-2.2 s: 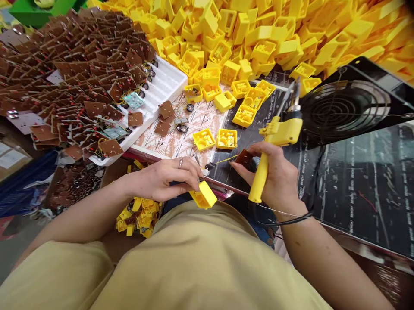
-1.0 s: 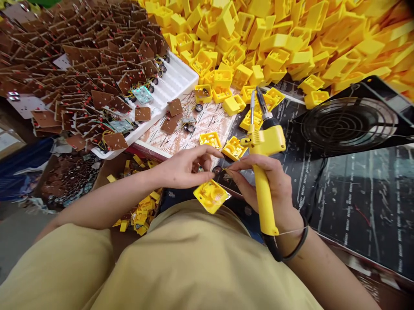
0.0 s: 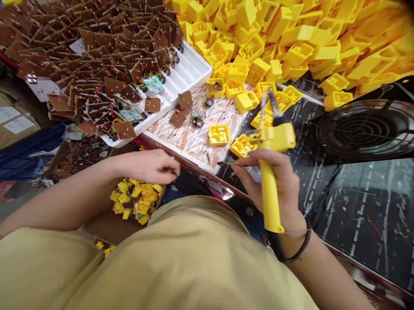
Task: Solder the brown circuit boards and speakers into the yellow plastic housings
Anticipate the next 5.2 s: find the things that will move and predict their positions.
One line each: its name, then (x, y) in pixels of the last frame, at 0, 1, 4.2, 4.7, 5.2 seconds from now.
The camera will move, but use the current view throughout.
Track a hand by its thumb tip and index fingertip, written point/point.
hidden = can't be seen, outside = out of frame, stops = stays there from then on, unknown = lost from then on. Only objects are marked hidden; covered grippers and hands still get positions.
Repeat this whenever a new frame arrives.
yellow soldering gun: (272, 145) (318, 169) hidden hidden outside
yellow plastic housing: (243, 146) (277, 173) (263, 172) stops
left hand: (170, 177)/(171, 184) (253, 164)/(256, 167) (246, 166)/(244, 170) (257, 175)/(275, 155) (210, 169)/(222, 161)
right hand: (233, 171)/(249, 158) (261, 183)/(285, 172) unknown

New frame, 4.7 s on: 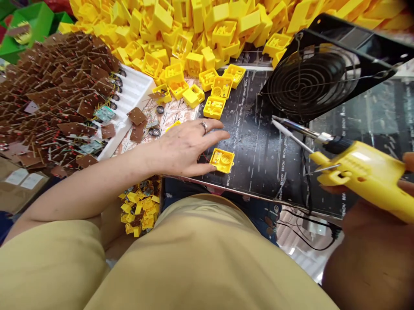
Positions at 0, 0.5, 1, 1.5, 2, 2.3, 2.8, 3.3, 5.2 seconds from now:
yellow soldering gun: hidden (345, 141) (229, 98) (262, 141) (238, 128) (242, 126) (224, 134) (228, 147) hidden
yellow plastic housing: (172, 127) (172, 127) (189, 141) (208, 154) (208, 154) (222, 148) (233, 142) stops
yellow plastic housing: (214, 107) (214, 107) (217, 120) (239, 165) (261, 154) stops
yellow plastic housing: (161, 94) (161, 94) (161, 94) (163, 96) (164, 100) (174, 118) (204, 162) stops
brown and green circuit board: hidden hidden hidden hidden (158, 62) (172, 94) (178, 156) hidden hidden
left hand: (215, 165)/(228, 141) (163, 175)/(177, 163) (204, 152)/(191, 134) (156, 93)/(153, 94) (153, 69)/(164, 67) (169, 102)/(176, 98) (179, 163)/(191, 156) (199, 156)/(198, 158) (198, 157)/(200, 159)

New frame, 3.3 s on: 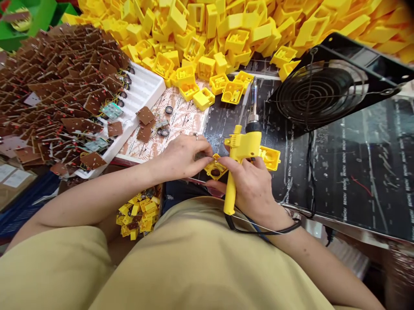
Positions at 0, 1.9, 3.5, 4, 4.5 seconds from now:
yellow soldering gun: (242, 150) hidden hidden (322, 151) (259, 138)
yellow plastic housing: (246, 146) (246, 146) (246, 146) (246, 146) (233, 156)
yellow plastic housing: (216, 168) (215, 166) (213, 166) (138, 215) hidden
brown and green circuit board: (146, 116) (146, 116) (146, 116) (146, 116) (179, 91)
small round speaker: (163, 132) (163, 132) (163, 132) (163, 132) (164, 109)
left hand: (210, 158)/(209, 160) (208, 159)/(209, 161) (207, 153)/(207, 158) (168, 198)/(174, 193) (173, 71)/(185, 101)

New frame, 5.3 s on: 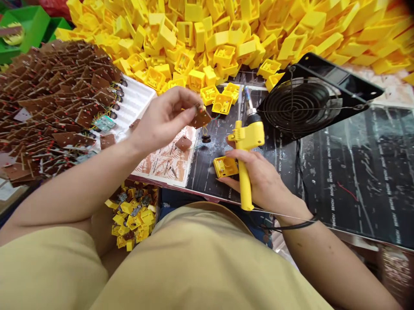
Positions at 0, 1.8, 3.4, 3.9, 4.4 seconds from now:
yellow soldering gun: (246, 141) (313, 206) hidden (281, 192) (268, 198)
yellow plastic housing: (226, 166) (221, 173) stops
brown and green circuit board: (201, 116) (194, 183) (195, 172) stops
small round speaker: (206, 138) (200, 150) stops
left hand: (194, 115)/(204, 113) (204, 172)/(203, 174) (205, 174)/(205, 177) (209, 163)/(207, 166) (209, 165)/(208, 167)
right hand: (221, 175)/(225, 157) (315, 212)/(320, 188) unknown

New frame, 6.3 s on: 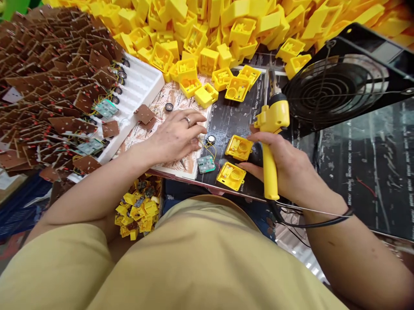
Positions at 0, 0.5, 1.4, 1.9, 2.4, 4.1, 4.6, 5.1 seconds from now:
yellow soldering gun: (271, 122) (273, 119) (239, 115) (324, 136) (308, 177) (320, 170) hidden hidden
yellow plastic housing: (239, 147) (235, 143) (228, 147) (233, 152) stops
small round speaker: (211, 139) (206, 141) (207, 147) hidden hidden hidden hidden hidden
left hand: (199, 143)/(201, 137) (191, 136)/(192, 135) (207, 140)/(210, 142) (215, 140)/(216, 142) (221, 143)/(220, 143) (222, 144)/(222, 147) stops
right hand: (241, 164)/(247, 141) (236, 158)/(243, 137) (216, 152)/(221, 136) (273, 164)/(280, 154) (306, 193)/(347, 170) (306, 189)/(324, 187) unknown

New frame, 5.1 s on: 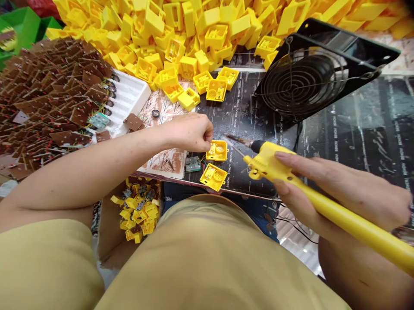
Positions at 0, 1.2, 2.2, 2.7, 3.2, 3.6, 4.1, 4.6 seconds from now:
yellow soldering gun: hidden (278, 162) (269, 165) (257, 168) (261, 168) (265, 167) (265, 167) (305, 155)
left hand: (203, 146)/(204, 147) (202, 144)/(203, 146) (205, 141)/(205, 142) (207, 140)/(206, 142) (208, 141)/(207, 142) (207, 140)/(206, 142) (207, 140)/(207, 141) (210, 135)/(210, 136)

